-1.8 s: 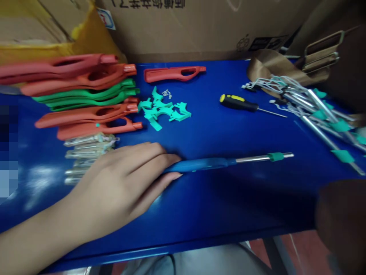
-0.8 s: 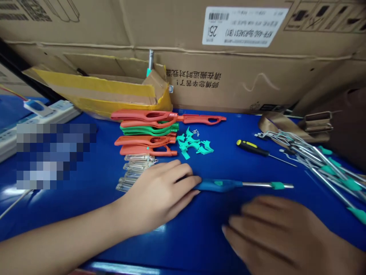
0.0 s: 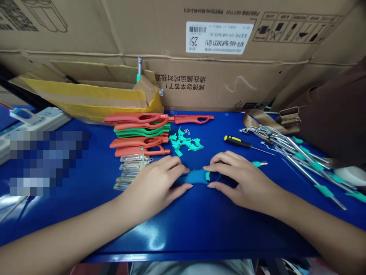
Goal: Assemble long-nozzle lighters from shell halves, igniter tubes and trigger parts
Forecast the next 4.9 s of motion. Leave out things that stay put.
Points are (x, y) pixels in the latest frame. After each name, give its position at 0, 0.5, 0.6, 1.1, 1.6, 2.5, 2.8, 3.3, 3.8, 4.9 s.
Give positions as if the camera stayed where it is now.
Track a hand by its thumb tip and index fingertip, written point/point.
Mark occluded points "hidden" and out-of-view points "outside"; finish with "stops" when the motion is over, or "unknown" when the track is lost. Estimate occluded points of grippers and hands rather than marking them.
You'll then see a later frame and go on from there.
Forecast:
black and yellow screwdriver: (243, 144) (239, 145) (238, 142) (224, 114) (212, 122) (232, 139) (231, 147) (238, 148) (239, 152) (221, 148)
tiny metal screw: hidden hidden hidden hidden hidden (193, 158) (189, 173) (192, 178) (189, 180) (172, 184)
left hand: (190, 185)/(189, 174) (183, 179)/(185, 168) (182, 180)/(185, 168) (182, 179)/(186, 168) (183, 181)/(186, 170) (191, 168)/(196, 173) (191, 166)/(197, 179) (195, 182)/(198, 180) (192, 182)/(197, 183) (191, 190)/(192, 175)
right hand: (211, 183)/(203, 172) (226, 150)/(221, 143) (230, 144)/(228, 137) (214, 112)/(216, 108) (207, 121)/(209, 115) (251, 125)/(242, 128) (249, 132)/(239, 133) (256, 133)/(245, 135) (257, 140)/(246, 139) (208, 138)/(206, 140)

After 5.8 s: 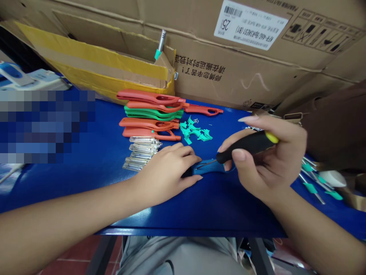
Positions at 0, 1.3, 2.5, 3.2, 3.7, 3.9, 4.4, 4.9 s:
right hand: (232, 151)/(247, 124) (238, 150)/(244, 108) (241, 151)/(242, 111) (226, 153)/(241, 116) (250, 152)/(244, 114) (238, 154)/(241, 114) (243, 157)/(241, 116) (246, 154)/(239, 115)

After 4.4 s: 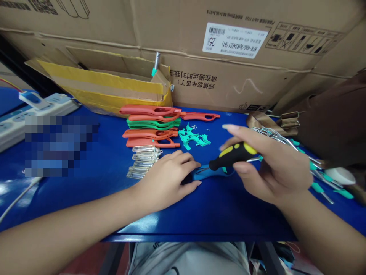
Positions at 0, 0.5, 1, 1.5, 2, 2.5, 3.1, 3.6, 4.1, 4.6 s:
blue long-nozzle lighter: (210, 172) (211, 171) (211, 171) (207, 172) (211, 171) (210, 172) (211, 171) (212, 171) (203, 173) (207, 173)
black and yellow screwdriver: (228, 157) (224, 151) (226, 154) (233, 160) (228, 152) (224, 157) (225, 149) (226, 152) (228, 158) (223, 157)
right hand: (232, 160)/(223, 124) (234, 157)/(222, 123) (227, 161)/(219, 135) (223, 163)/(219, 136) (235, 158)/(223, 124) (227, 164)/(215, 135) (228, 157)/(218, 124) (229, 156)/(216, 126) (220, 166)/(210, 141) (227, 166)/(211, 135)

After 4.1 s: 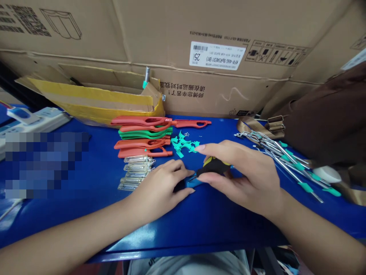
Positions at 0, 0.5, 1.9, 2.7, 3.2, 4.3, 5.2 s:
blue long-nozzle lighter: (196, 180) (199, 180) (194, 182) (195, 184) (195, 181) (204, 178) (202, 181)
black and yellow screwdriver: (212, 167) (207, 166) (220, 169) (204, 175) (206, 169) (212, 163) (213, 170)
right hand: (205, 174)/(194, 151) (213, 173)/(195, 145) (205, 178)/(198, 153) (196, 181)/(183, 162) (202, 175)/(183, 160) (207, 168)/(194, 147) (209, 176)/(188, 157)

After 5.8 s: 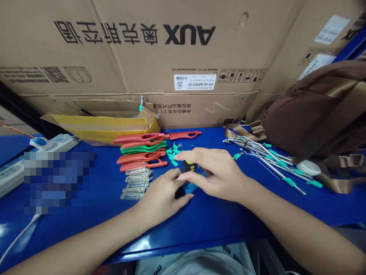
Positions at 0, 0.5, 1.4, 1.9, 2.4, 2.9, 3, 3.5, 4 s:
blue long-nozzle lighter: (193, 186) (192, 189) (192, 187) (197, 182) (196, 185) (197, 181) (197, 180) (195, 179) (185, 163)
black and yellow screwdriver: (189, 167) (187, 175) (188, 171) (191, 165) (191, 168) (220, 134) (217, 140) (213, 151) (211, 150)
left hand: (190, 193)/(188, 185) (189, 192)/(189, 184) (191, 193)/(189, 185) (192, 193)/(192, 182) (191, 193)/(191, 183) (181, 194)/(185, 183) (182, 194)/(185, 181) (181, 185)/(185, 177) (175, 170)/(174, 163)
right hand: (183, 176)/(174, 161) (183, 185)/(171, 163) (189, 178)/(176, 161) (194, 170)/(178, 155) (188, 173)/(184, 161) (219, 134)/(226, 130) (219, 137)/(225, 134) (221, 154)/(218, 150) (230, 156)/(226, 154)

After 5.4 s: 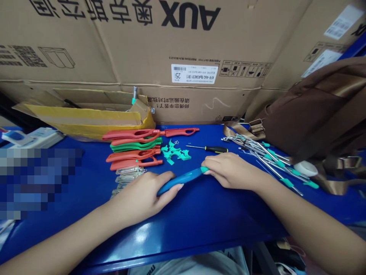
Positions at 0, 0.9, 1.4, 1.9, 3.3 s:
blue long-nozzle lighter: (186, 177) (149, 117) (177, 112) hidden (181, 128)
red lighter shell half: (181, 132) (176, 132) (192, 141) (190, 176) (196, 162)
left hand: (180, 185)/(174, 185) (143, 129)/(138, 132) (171, 117)/(166, 115) unknown
right hand: (205, 172)/(205, 174) (182, 134)/(182, 128) (197, 148)/(199, 141) (196, 183)/(199, 173) (203, 157)/(202, 161)

